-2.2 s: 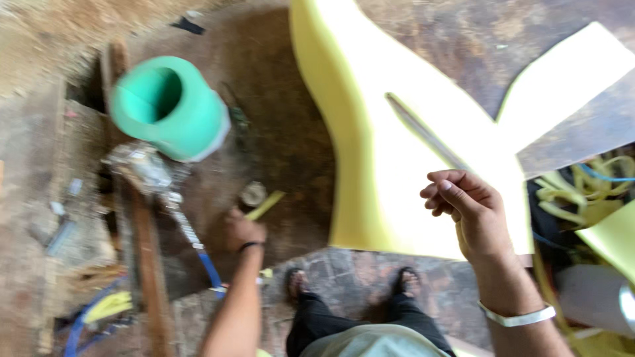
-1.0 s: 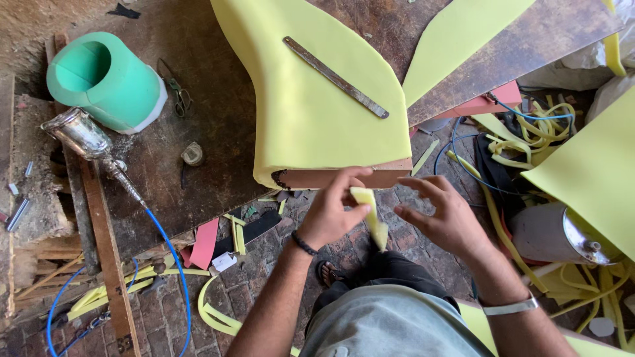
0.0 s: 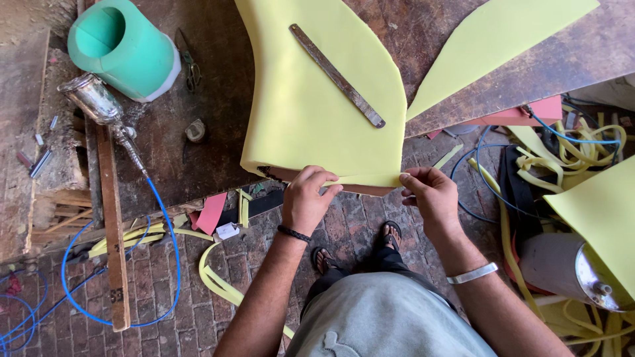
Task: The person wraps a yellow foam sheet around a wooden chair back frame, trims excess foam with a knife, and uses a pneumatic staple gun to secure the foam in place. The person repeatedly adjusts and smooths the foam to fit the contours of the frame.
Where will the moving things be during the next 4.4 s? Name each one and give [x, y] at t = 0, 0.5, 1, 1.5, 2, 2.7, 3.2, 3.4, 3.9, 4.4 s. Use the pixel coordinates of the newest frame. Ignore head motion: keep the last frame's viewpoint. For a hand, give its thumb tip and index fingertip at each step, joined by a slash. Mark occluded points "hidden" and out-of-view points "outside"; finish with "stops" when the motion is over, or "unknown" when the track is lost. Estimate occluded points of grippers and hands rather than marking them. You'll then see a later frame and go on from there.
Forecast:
long flat metal blade: [337, 76] [337, 76] [337, 76] [337, 76] [337, 76] [337, 76] [364, 74] [482, 145] [400, 179] [381, 181]
left hand: [340, 187]/[333, 180] [340, 188]/[333, 181] [375, 185]/[357, 159] [365, 187]/[357, 159] [343, 186]/[338, 177] [341, 181]/[336, 170] [311, 181]/[315, 186] [346, 189]/[348, 195] [335, 181]/[335, 188] [321, 178]/[321, 184]
right hand: [404, 176]/[405, 175] [405, 178]/[406, 178] [406, 178]/[407, 179] [386, 179]/[417, 162] [376, 184]/[384, 172] [369, 150]/[380, 128] [406, 122]/[414, 121] [418, 199]/[416, 194] [383, 208]/[384, 206] [371, 209]/[374, 206]

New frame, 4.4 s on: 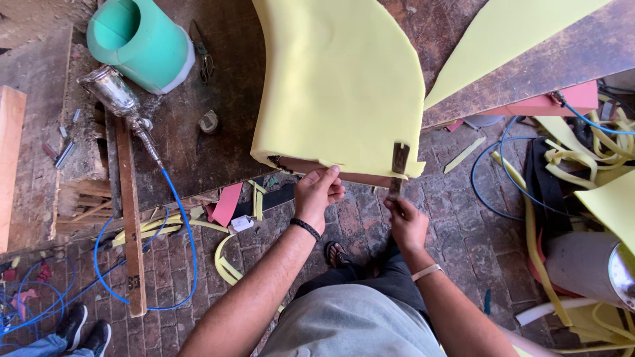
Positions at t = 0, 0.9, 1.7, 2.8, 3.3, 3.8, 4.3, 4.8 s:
yellow foam-covered wooden chair frame: [337, 84] [337, 84] [337, 84] [337, 84] [333, 63] [302, 60] [289, 63] [286, 50]
long flat metal blade: [398, 174] [360, 169] [418, 171] [428, 153] [465, 166] [491, 43] outside [400, 15]
left hand: [335, 169]/[335, 176] [334, 169]/[333, 173] [390, 207]/[398, 183] [425, 219]/[406, 164] [421, 198]/[405, 157] [413, 62]/[371, 29] [366, 12]/outside outside
right hand: [387, 203]/[390, 199] [361, 193]/[365, 186] [423, 214]/[411, 224] [422, 204]/[412, 219] [453, 206]/[437, 216] [485, 101]/[474, 113] [469, 41]/[464, 57] [424, 75]/[418, 68]

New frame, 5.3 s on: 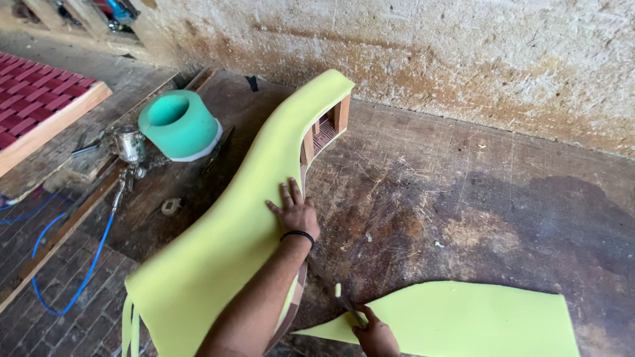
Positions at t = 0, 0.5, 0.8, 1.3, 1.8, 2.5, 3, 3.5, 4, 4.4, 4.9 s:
yellow foam-covered wooden chair frame: [248, 218] [242, 224] [238, 238] [243, 245] [285, 210] [471, 165] [457, 203] [388, 318] [306, 268] [215, 274] [224, 297]
long flat metal blade: [332, 286] [443, 242] [436, 181] [389, 148] [488, 160] [620, 337] outside outside outside [366, 248] [329, 251]
tapered yellow foam sheet offcut: [466, 319] [495, 310] [458, 292] stops
left hand: [307, 221]/[307, 199] [303, 218]/[308, 216] [301, 243]/[302, 253] [274, 287]/[273, 300] [306, 275]/[311, 274] [336, 220]/[350, 203] [324, 273]/[305, 224] outside/[315, 351] outside outside outside
right hand: [350, 325]/[359, 302] [433, 274]/[442, 265] [412, 229]/[402, 226] [364, 183]/[360, 183] [425, 172]/[416, 169] [517, 210]/[507, 212] [418, 245]/[414, 244] [378, 311]/[375, 302] [342, 320]/[338, 306] [326, 283]/[308, 283] [277, 258]/[256, 253]

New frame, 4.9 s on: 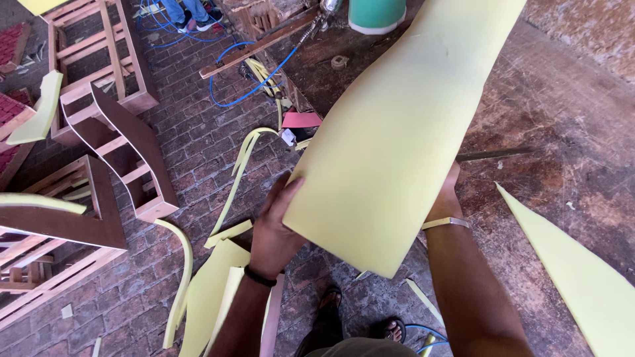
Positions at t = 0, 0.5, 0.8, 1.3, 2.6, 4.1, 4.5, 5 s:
yellow foam-covered wooden chair frame: [407, 129] [433, 106] [453, 94] [407, 112] stops
long flat metal blade: [491, 155] [553, 137] [530, 110] [364, 237] [339, 198] [354, 216] [360, 222] [380, 246]
thin yellow foam trimming: hidden hidden [336, 204] [328, 206] [322, 204] [310, 196] [308, 198] [285, 221]
left hand: [319, 220]/[300, 177] [333, 201]/[322, 164] [334, 186]/[325, 173] [319, 188]/[314, 174] [304, 176]/[304, 175] [263, 183]/[268, 183] [258, 185]/[263, 184] [255, 186]/[259, 185]
right hand: [440, 137]/[417, 128] [492, 134]/[470, 125] [473, 135]/[456, 138] [368, 244]/[370, 240] [366, 230]/[370, 230] [367, 231]/[375, 237] [374, 237]/[383, 242] [405, 274]/[408, 272]

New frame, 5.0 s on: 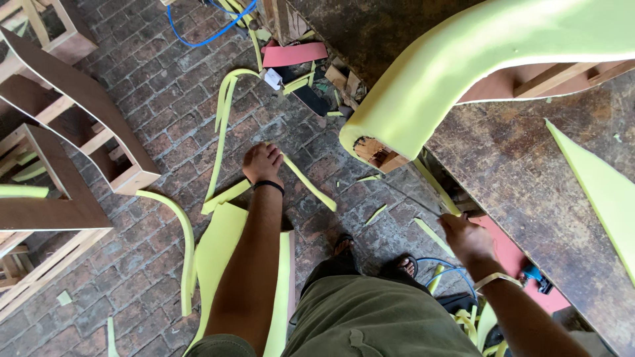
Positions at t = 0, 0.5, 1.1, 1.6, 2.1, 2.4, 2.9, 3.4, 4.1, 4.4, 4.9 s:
long flat metal blade: [409, 196] [374, 165] [358, 145] [360, 152] [371, 169] [379, 151] [385, 143] [382, 135] [398, 135] [400, 100] [392, 103]
thin yellow foam trimming: [310, 184] [275, 136] stops
left hand: [261, 144]/[265, 142] [324, 140]/[322, 123] [325, 147]/[329, 128] [332, 140]/[332, 134] [317, 137]/[318, 131] [310, 131]/[311, 124] [328, 135]/[344, 107] [328, 133]/[346, 113] [325, 129]/[334, 105] [352, 132]/[344, 107] [344, 122]/[342, 121]
right hand: [440, 223]/[441, 220] [411, 209]/[412, 202] [387, 187]/[390, 183] [384, 188]/[389, 187] [396, 197]/[398, 191] [413, 182]/[412, 173] [414, 157]/[413, 149] [415, 151]/[410, 142] [449, 164]/[449, 154] [459, 157]/[463, 147] [443, 155]/[445, 145]

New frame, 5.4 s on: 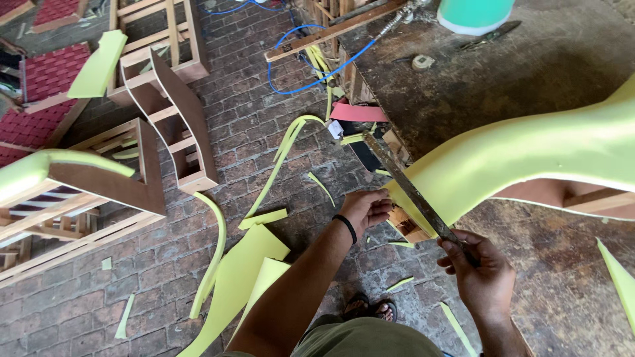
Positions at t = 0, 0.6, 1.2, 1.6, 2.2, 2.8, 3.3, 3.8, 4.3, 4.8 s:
long flat metal blade: [412, 192] [403, 198] [413, 201] [408, 201] [403, 203] [426, 231] [424, 221] [414, 205] [403, 172] [396, 93]
left hand: [383, 190]/[386, 195] [381, 191]/[387, 197] [387, 196]/[392, 202] [393, 199]/[397, 204] [394, 200]/[397, 206] [388, 204]/[391, 210] [363, 203]/[363, 208] [367, 202]/[367, 208] [347, 195]/[346, 192] [313, 156]/[313, 161]
right hand: [450, 244]/[453, 235] [453, 245]/[449, 237] [458, 247]/[460, 234] [458, 242]/[457, 232] [456, 251]/[458, 239] [474, 287]/[479, 272] [465, 292]/[473, 280] [431, 273]/[441, 268] [415, 238]/[419, 226] [385, 149]/[384, 147]

